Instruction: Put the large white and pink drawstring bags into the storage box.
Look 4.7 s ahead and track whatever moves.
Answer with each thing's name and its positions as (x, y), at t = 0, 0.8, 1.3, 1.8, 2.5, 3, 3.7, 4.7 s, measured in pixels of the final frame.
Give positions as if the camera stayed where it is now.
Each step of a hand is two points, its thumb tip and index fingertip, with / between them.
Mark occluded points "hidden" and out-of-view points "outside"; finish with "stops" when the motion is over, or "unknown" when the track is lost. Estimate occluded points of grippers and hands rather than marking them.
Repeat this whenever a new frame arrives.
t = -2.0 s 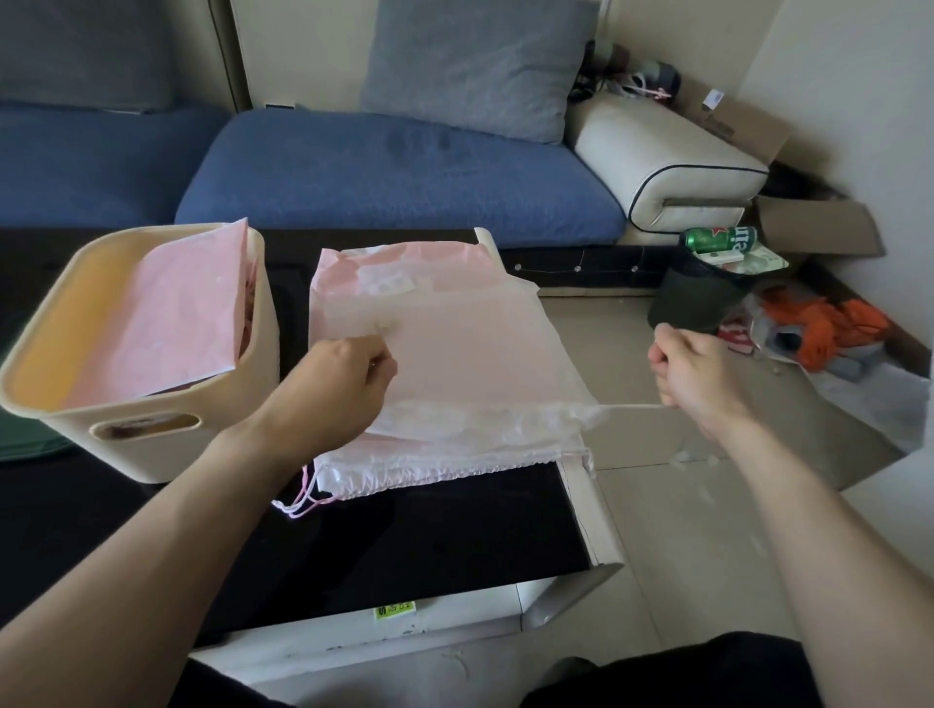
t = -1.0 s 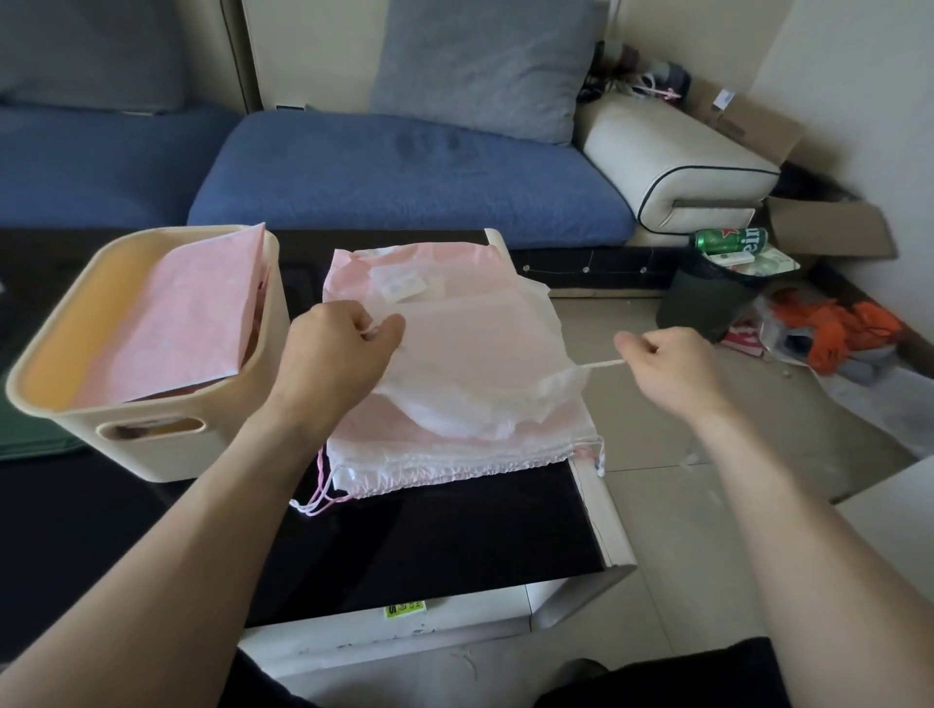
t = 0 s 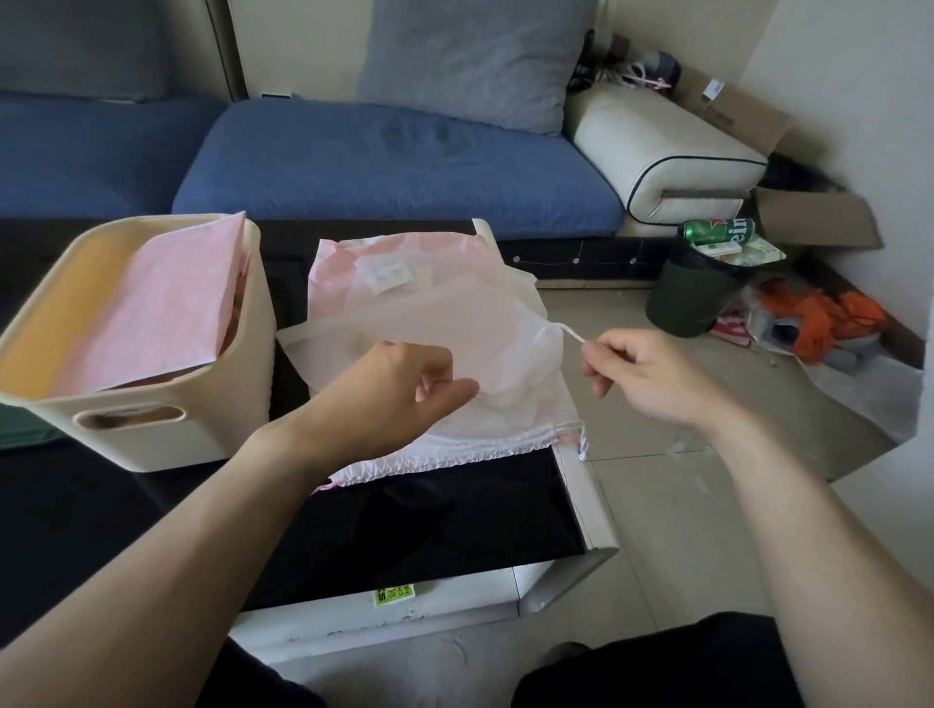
translucent white drawstring bag: (455, 347) (449, 367) (443, 356) (451, 363) (465, 414) (454, 397) (458, 388) (455, 415)
left hand: (472, 382)/(431, 402) (422, 363)/(369, 396) (376, 293)/(361, 341) (388, 288)/(374, 334) (463, 359)/(443, 406) (478, 417)/(417, 446) (442, 371)/(457, 407) (457, 339)/(474, 340)
right hand: (584, 344)/(585, 379) (604, 285)/(616, 314) (599, 294)/(623, 322) (600, 315)/(632, 337) (479, 306)/(468, 339) (497, 353)/(515, 350) (478, 397)/(560, 411) (484, 359)/(478, 382)

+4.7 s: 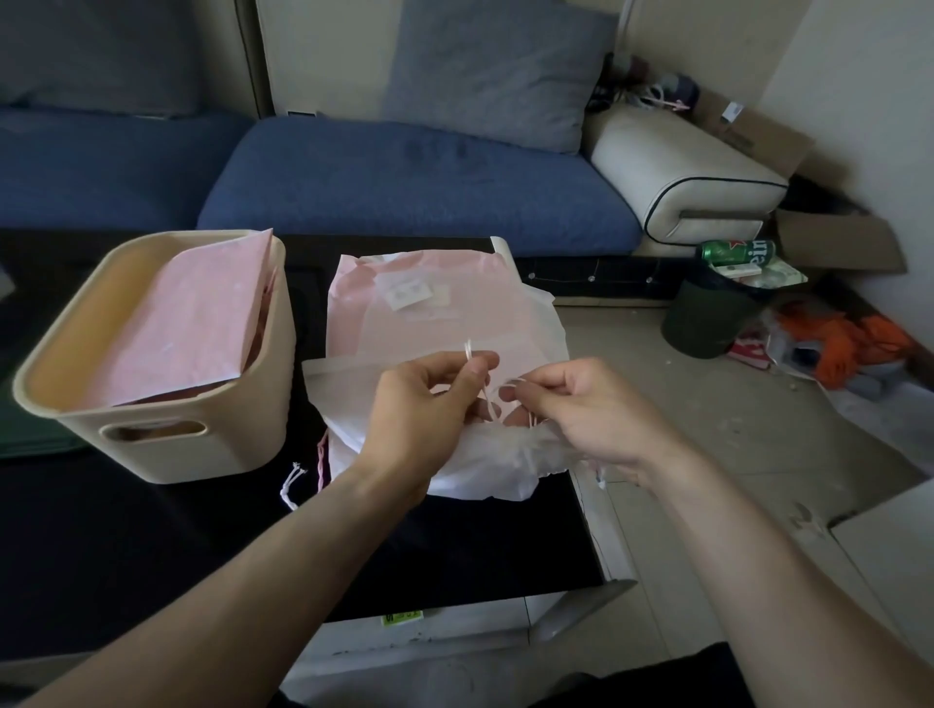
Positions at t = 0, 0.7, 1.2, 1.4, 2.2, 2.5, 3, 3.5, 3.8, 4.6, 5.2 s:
translucent white drawstring bag: (474, 438) (438, 367) (460, 369) (469, 383) (474, 430) (482, 406) (456, 372) (479, 404) (477, 408) (476, 413) (433, 373)
left hand: (479, 361)/(496, 362) (512, 404)/(510, 405) (515, 419)/(518, 425) (482, 438)/(495, 451) (475, 397)/(481, 431) (460, 397)/(463, 429) (484, 407)/(478, 435) (467, 370)/(455, 398) (458, 372)/(439, 404) (458, 347)/(422, 377) (480, 427)/(501, 441)
right hand: (505, 382)/(498, 404) (502, 381)/(495, 423) (494, 382)/(500, 418) (489, 436)/(492, 378) (528, 384)/(534, 418) (696, 291)/(673, 306) (493, 417)/(481, 413) (533, 370)/(537, 384) (545, 384)/(557, 399) (507, 416)/(521, 429) (490, 391)/(500, 417)

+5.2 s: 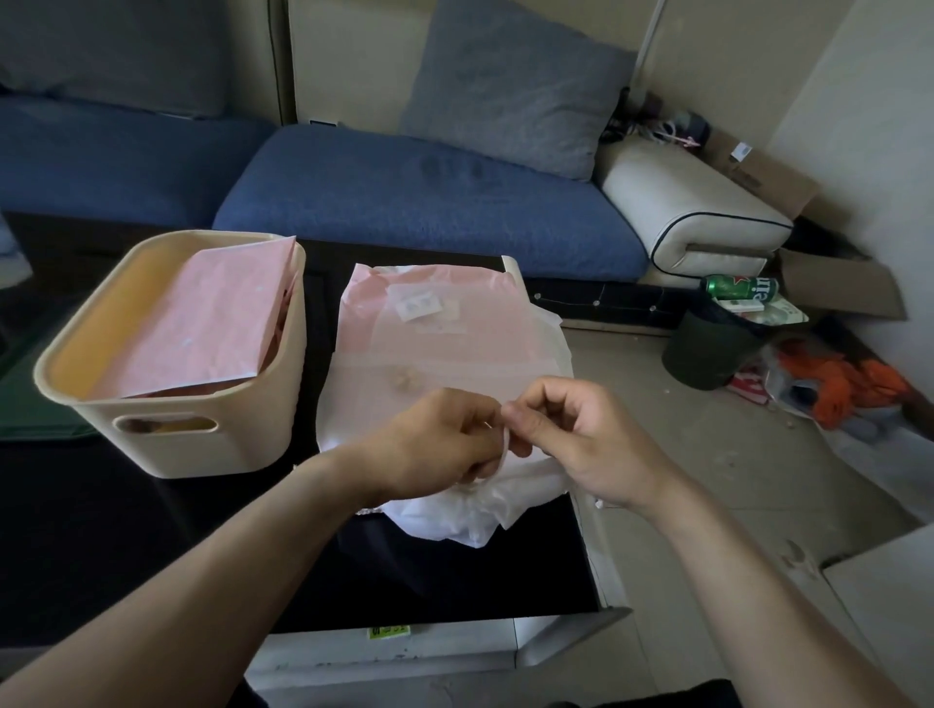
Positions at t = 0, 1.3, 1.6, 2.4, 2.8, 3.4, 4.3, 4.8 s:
translucent white drawstring bag: (445, 387) (461, 464) (459, 460) (463, 443) (458, 450) (450, 440) (438, 438) (418, 445)
left hand: (487, 443)/(507, 458) (483, 399)/(492, 419) (475, 385)/(484, 408) (479, 393)/(488, 396) (487, 402)/(484, 413) (473, 371)/(465, 403) (431, 361)/(429, 393) (412, 360)/(425, 379)
right hand: (502, 408)/(508, 435) (507, 393)/(507, 399) (491, 385)/(505, 391) (480, 424)/(495, 430) (474, 423)/(497, 431) (470, 419)/(486, 429) (500, 467)/(514, 476) (453, 497)/(462, 508)

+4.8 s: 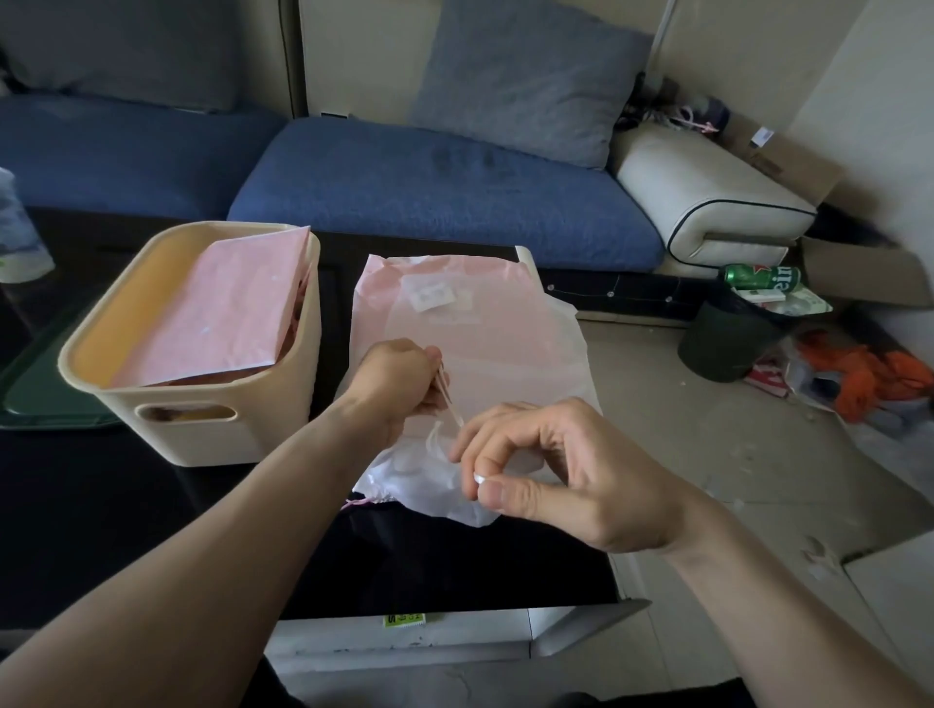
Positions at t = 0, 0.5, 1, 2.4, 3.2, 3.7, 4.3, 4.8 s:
translucent white drawstring bag: (435, 435) (453, 442) (477, 414) (500, 372) (530, 394) (520, 329) (443, 311) (306, 203)
left hand: (427, 350)/(440, 369) (437, 334)/(435, 361) (449, 352)/(413, 390) (428, 386)/(391, 410) (558, 466)/(551, 348) (476, 341)/(464, 368) (425, 259)/(366, 222) (265, 265)/(251, 194)
right hand: (472, 487)/(481, 498) (496, 443)/(485, 464) (568, 380)/(552, 418) (626, 378)/(620, 400) (598, 360)/(597, 381) (574, 325)/(610, 289) (468, 311)/(463, 316) (308, 228)/(326, 239)

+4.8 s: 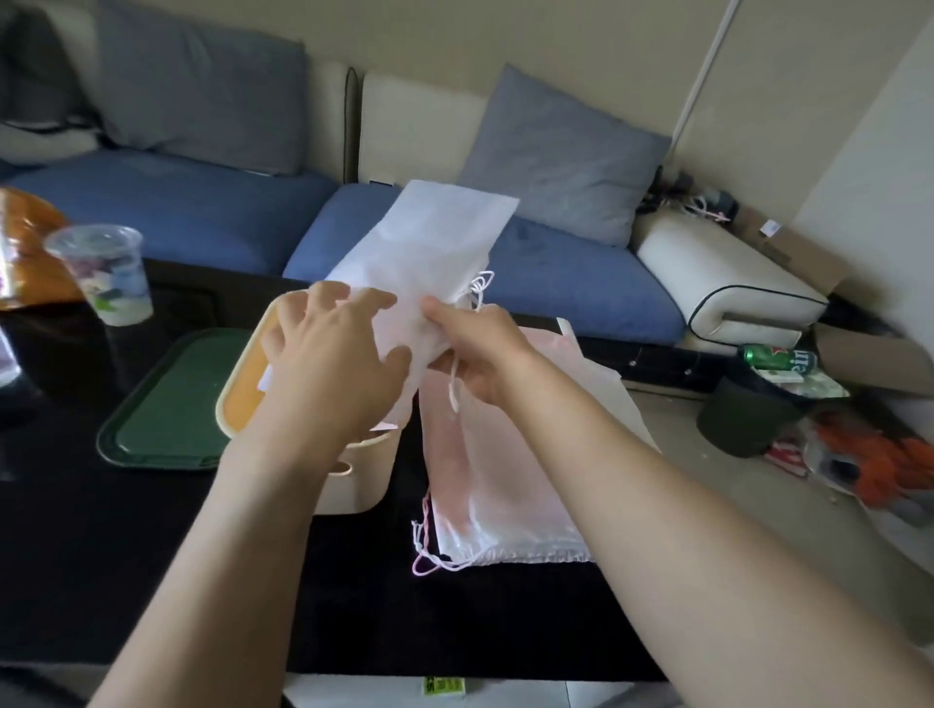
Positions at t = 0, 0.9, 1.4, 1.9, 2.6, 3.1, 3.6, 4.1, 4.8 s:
translucent white drawstring bag: (416, 285) (334, 353) (327, 357) (357, 410) (332, 362) (292, 355) (333, 369) stops
translucent white drawstring bag with label: (511, 474) (511, 474) (511, 474) (511, 474) (511, 474) (511, 474) (564, 434) (558, 432) (576, 420)
left hand: (402, 342)/(394, 282) (372, 430)/(352, 376) (369, 437)/(353, 357) (343, 434)/(333, 380) (338, 394)/(333, 407) (397, 294)/(401, 309) (560, 543)/(536, 501) (517, 482)/(501, 495) (500, 435)/(508, 429)
right hand: (421, 307)/(426, 314) (341, 389)/(344, 340) (342, 355)/(315, 303) (344, 400)/(306, 357) (331, 384)/(324, 329) (428, 348)/(426, 332) (570, 503)/(573, 488) (578, 503)/(592, 519) (674, 482)/(681, 463)

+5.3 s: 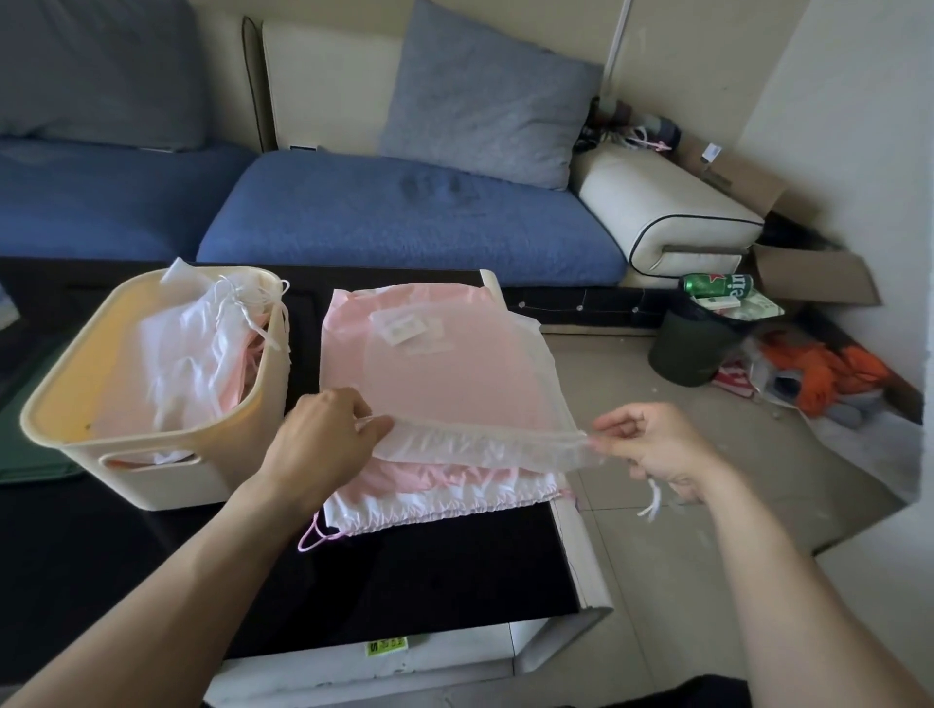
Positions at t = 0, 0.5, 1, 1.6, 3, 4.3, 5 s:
translucent white drawstring bag with label: (467, 387) (474, 374) (470, 371) (467, 378) (453, 412) (447, 394) (453, 427)
left hand: (386, 411)/(365, 421) (402, 401)/(336, 428) (360, 352)/(343, 377) (358, 309)/(330, 347) (401, 455)/(392, 446) (338, 343)/(351, 347) (377, 342)/(403, 366)
right hand: (584, 449)/(593, 436) (653, 378)/(677, 413) (668, 399)/(686, 418) (651, 380)/(666, 374) (508, 442)/(544, 482) (558, 340)/(569, 356) (487, 376)/(500, 408)

